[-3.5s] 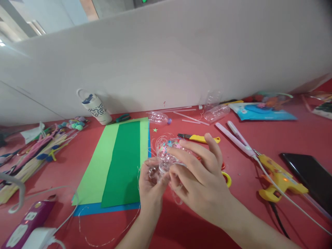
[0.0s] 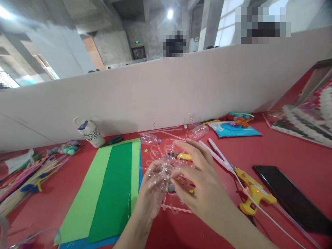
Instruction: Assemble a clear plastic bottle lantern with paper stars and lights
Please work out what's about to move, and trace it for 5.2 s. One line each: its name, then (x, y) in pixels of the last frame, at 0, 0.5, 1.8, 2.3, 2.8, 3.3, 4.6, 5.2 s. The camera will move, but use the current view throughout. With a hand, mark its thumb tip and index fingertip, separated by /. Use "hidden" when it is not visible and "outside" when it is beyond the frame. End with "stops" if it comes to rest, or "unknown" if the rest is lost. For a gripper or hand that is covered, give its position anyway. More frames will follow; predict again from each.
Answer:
clear plastic bottle top cut into curled strips: (167, 170) (168, 169) (166, 170) (158, 187) (157, 189) (153, 187) (155, 188) (155, 189)
left hand: (165, 173)/(163, 165) (166, 172)/(164, 163) (162, 173)/(159, 163) (154, 187)/(156, 180) (153, 188)/(153, 183) (152, 187)/(153, 182) (153, 190)/(154, 184) (154, 191)/(155, 183)
right hand: (180, 176)/(175, 180) (180, 177)/(178, 187) (192, 175)/(189, 177) (183, 179)/(178, 182) (180, 200)/(170, 200) (166, 194)/(161, 197) (165, 188)/(162, 191) (164, 191)/(161, 196)

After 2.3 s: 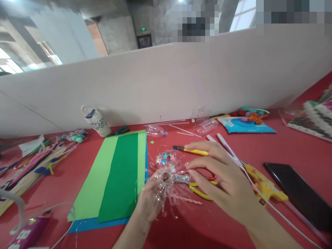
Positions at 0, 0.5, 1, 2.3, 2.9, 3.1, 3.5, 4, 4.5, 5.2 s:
left hand: (162, 176)/(164, 170) (161, 177)/(161, 173) (160, 176)/(161, 172) (162, 179)/(162, 174) (163, 180)/(163, 173) (163, 179)/(162, 173) (163, 179)/(162, 175) (164, 180)/(162, 174) (164, 181)/(161, 176) (163, 179)/(159, 175)
right hand: (196, 169)/(191, 172) (192, 190)/(183, 189) (177, 183)/(171, 186) (175, 178)/(171, 181) (174, 181)/(170, 185) (174, 180)/(170, 184) (173, 181)/(168, 184) (173, 179)/(170, 183) (174, 182)/(172, 184) (171, 180)/(169, 185)

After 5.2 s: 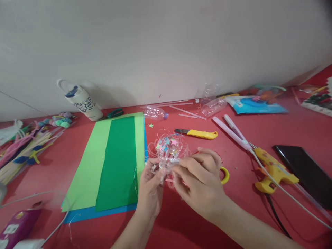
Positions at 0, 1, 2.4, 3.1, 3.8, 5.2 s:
right hand: (177, 169)/(175, 175) (183, 168)/(181, 175) (199, 174)/(191, 180) (184, 167)/(178, 171) (182, 168)/(177, 172) (182, 171)/(180, 178)

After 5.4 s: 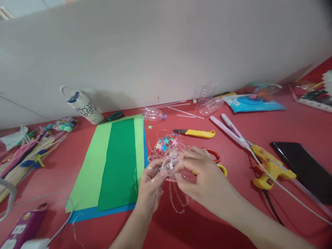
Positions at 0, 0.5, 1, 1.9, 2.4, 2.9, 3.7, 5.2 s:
left hand: (166, 170)/(165, 161) (166, 168)/(166, 161) (167, 169)/(167, 162) (162, 166)/(162, 159) (161, 165)/(161, 159) (162, 167)/(161, 158) (160, 164)/(161, 158) (164, 167)/(163, 160)
right hand: (179, 171)/(178, 178) (176, 168)/(177, 176) (177, 166)/(176, 174) (181, 165)/(177, 167) (184, 169)/(176, 173) (173, 172)/(167, 175) (180, 173)/(173, 176) (176, 167)/(171, 172)

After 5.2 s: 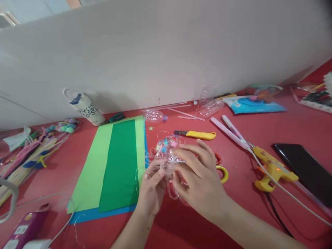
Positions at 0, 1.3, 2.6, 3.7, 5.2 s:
right hand: (177, 169)/(172, 174) (178, 173)/(172, 172) (179, 173)/(175, 178) (178, 171)/(176, 180) (176, 170)/(173, 174)

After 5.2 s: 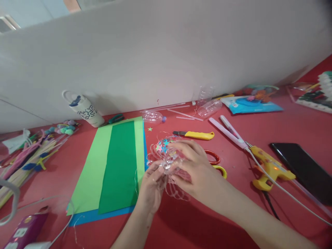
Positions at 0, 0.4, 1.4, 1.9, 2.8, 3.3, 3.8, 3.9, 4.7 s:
clear plastic bottle top cut into curled strips: (168, 166) (166, 167) (166, 170) (166, 170) (167, 175) (161, 167) (162, 167) (163, 166) (162, 175)
left hand: (165, 166)/(164, 162) (164, 167)/(164, 163) (164, 168)/(163, 166) (163, 170)/(164, 162) (161, 172)/(162, 167) (158, 169)/(159, 165) (160, 168)/(159, 163) (160, 169)/(160, 164) (162, 176)/(159, 166)
right hand: (175, 170)/(171, 174) (179, 172)/(176, 175) (184, 166)/(177, 166) (198, 164)/(190, 169) (203, 154)/(197, 158) (200, 168)/(192, 174) (203, 167)/(193, 170) (201, 176)/(193, 180) (186, 179)/(181, 184)

